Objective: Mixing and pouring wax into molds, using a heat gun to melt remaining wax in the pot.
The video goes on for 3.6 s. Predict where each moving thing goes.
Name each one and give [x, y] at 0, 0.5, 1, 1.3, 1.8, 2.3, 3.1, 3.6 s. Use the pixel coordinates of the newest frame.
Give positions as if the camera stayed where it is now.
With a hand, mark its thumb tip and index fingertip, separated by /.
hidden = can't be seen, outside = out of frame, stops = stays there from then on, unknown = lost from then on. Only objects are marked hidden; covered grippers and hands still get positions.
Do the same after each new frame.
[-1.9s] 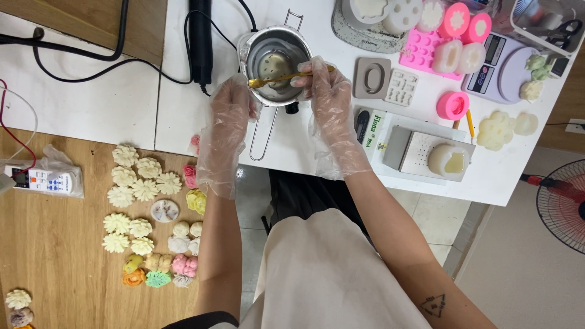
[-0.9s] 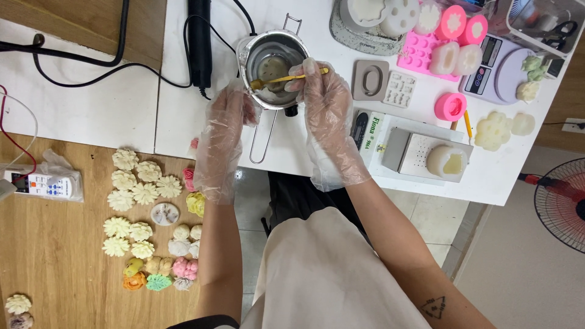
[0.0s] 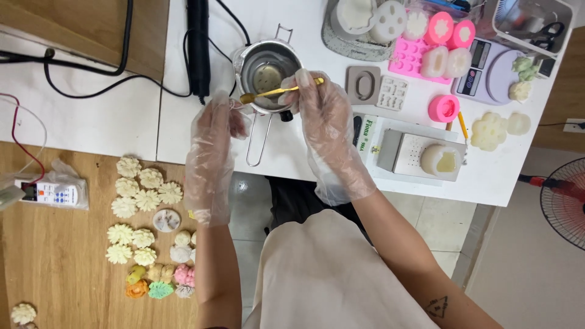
long gold spoon: [282, 90] [548, 113] [546, 103] [481, 75] [532, 51] [397, 100] [268, 87] [267, 91]
left hand: [223, 99]/[239, 112] [362, 70]/[367, 92] [371, 53]/[376, 62] [372, 51]/[376, 59] [412, 62]/[406, 63] [352, 96]/[350, 77] [236, 115]/[263, 103] [224, 116]/[249, 105]
right hand: [304, 76]/[290, 83] outside/[549, 116] [555, 102]/[531, 103] [482, 72]/[466, 73] [526, 62]/[509, 61] [397, 117]/[385, 102] [298, 120]/[291, 106] [290, 115]/[285, 100]

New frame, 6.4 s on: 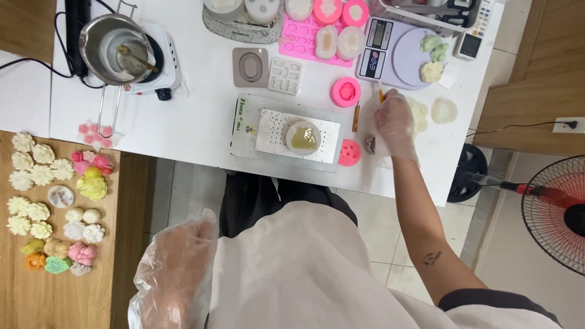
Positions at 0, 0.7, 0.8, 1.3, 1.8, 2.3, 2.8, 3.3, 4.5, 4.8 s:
yellow scraper tool with white tips: [381, 95] [304, 208] [280, 206] [260, 182] [251, 158] [253, 145] [252, 144] [250, 143] [256, 138] [254, 140]
right hand: [383, 110]/[387, 103] [337, 210]/[309, 197] [289, 197]/[281, 191] [266, 165]/[267, 173] [262, 142]/[262, 148] [265, 132]/[265, 140] [259, 131]/[261, 137] stops

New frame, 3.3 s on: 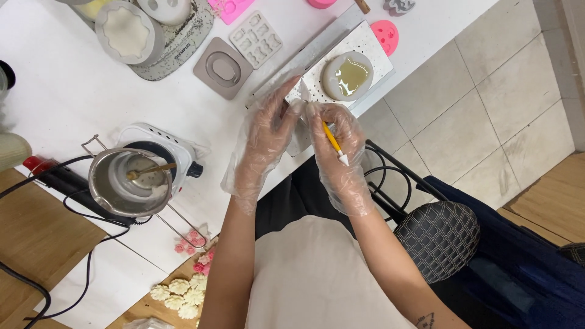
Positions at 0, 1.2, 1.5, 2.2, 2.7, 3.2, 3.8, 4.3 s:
yellow scraper tool with white tips: [328, 132] [329, 121] [327, 124] [338, 142] [319, 143] [314, 142] [277, 152] [175, 197]
left hand: [300, 105]/[296, 76] [299, 105]/[295, 75] [296, 106]/[294, 75] [291, 108]/[286, 81] [288, 109]/[289, 84] [290, 112]/[293, 87] [253, 131]/[255, 95] [139, 195]/[153, 166]
right hand: [312, 113]/[319, 117] [316, 108]/[321, 108] [312, 110]/[318, 111] [322, 126]/[325, 129] [307, 127]/[314, 129] [302, 125]/[307, 126] [261, 136]/[267, 142] [147, 203]/[150, 198]

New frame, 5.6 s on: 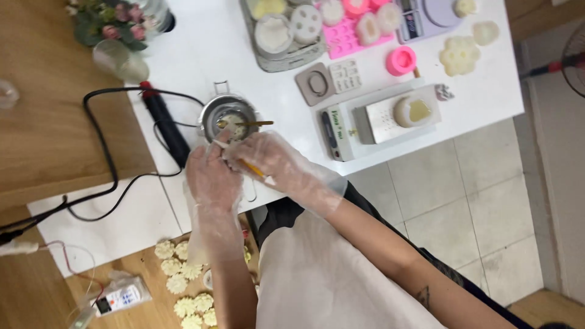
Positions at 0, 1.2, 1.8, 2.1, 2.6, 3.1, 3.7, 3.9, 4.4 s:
yellow scraper tool with white tips: [250, 166] [443, 77] [435, 84] [437, 85] [434, 83] [429, 83] [429, 84] [428, 83] [434, 84]
left hand: [201, 149]/[228, 134] [428, 157]/[382, 148] [421, 144]/[391, 143] [422, 144]/[393, 141] [424, 144]/[395, 141] [422, 143]/[394, 140] stops
right hand: [244, 153]/[239, 143] [438, 77]/[425, 90] [429, 89]/[422, 96] [430, 90]/[424, 98] [427, 88]/[423, 96] [422, 89]/[420, 98] [421, 90]/[418, 101] [420, 90]/[419, 98] [421, 92]/[426, 95]

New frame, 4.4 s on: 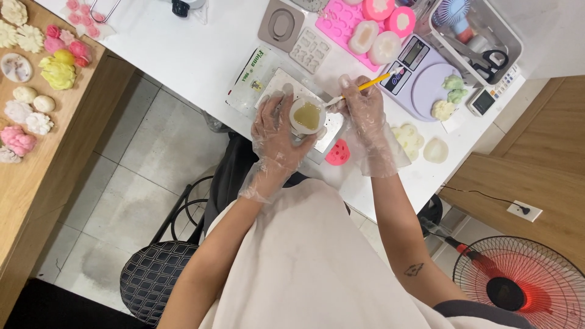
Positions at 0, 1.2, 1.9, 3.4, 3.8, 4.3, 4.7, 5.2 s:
yellow scraper tool with white tips: [363, 87] [361, 83] [352, 77] outside outside [409, 62] [372, 92] [352, 83]
left hand: [316, 135]/[287, 94] [317, 135]/[289, 94] [288, 80]/[300, 93] outside outside [266, 101]/[278, 96] [297, 124]/[302, 105] [304, 135]/[309, 119]
right hand: [347, 80]/[350, 94] [344, 76]/[347, 91] [333, 76]/[334, 90] outside outside [375, 58]/[376, 64] [352, 94]/[352, 95] [337, 96]/[335, 97]

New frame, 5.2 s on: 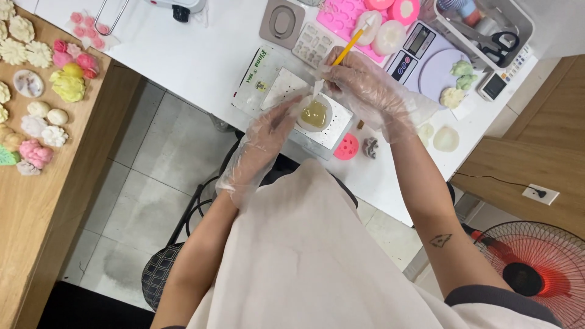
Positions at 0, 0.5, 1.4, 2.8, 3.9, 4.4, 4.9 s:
yellow scraper tool with white tips: [342, 56] [339, 58] [336, 61] [334, 60] outside outside [352, 73]
left hand: [295, 116]/[300, 99] [285, 110]/[289, 132] [289, 113]/[304, 107] [278, 100]/[304, 99] outside/[190, 3] [209, 63]/[241, 65] [299, 131]/[310, 124]
right hand: [327, 71]/[326, 72] [326, 74]/[325, 75] [319, 77]/[317, 73] [315, 70]/[317, 74] outside outside [341, 91]/[338, 88]

